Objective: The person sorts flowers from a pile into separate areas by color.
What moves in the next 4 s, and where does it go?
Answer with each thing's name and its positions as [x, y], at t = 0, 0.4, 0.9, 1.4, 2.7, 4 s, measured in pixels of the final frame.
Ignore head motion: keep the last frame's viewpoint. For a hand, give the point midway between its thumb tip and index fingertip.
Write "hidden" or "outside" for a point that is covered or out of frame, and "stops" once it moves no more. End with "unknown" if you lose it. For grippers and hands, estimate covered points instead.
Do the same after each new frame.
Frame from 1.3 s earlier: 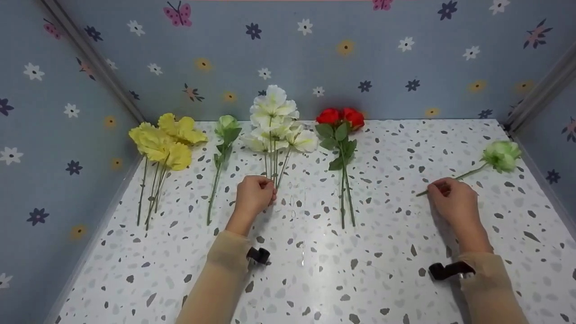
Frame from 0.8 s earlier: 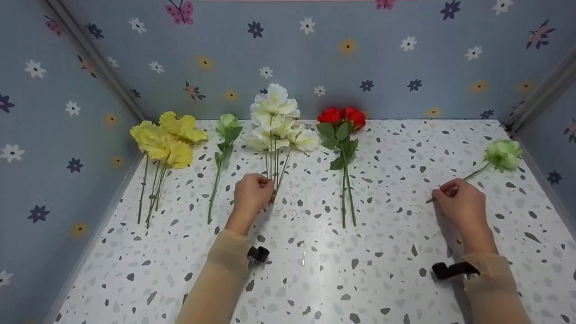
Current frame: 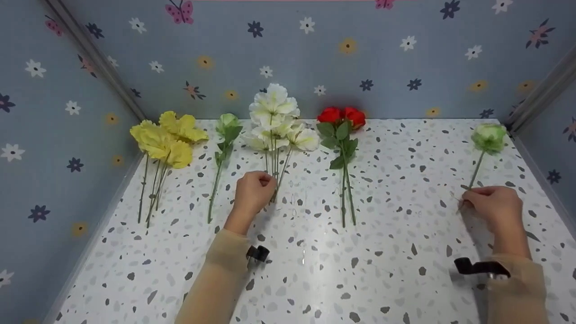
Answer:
pale green flower with bare stem: [481, 156] [441, 121] [362, 125] [318, 141] [288, 111] hidden
left hand: [269, 177] [276, 171] [303, 173] [324, 186] [277, 162] unknown
right hand: [458, 190] [424, 173] [355, 189] [325, 210] [331, 209] unknown

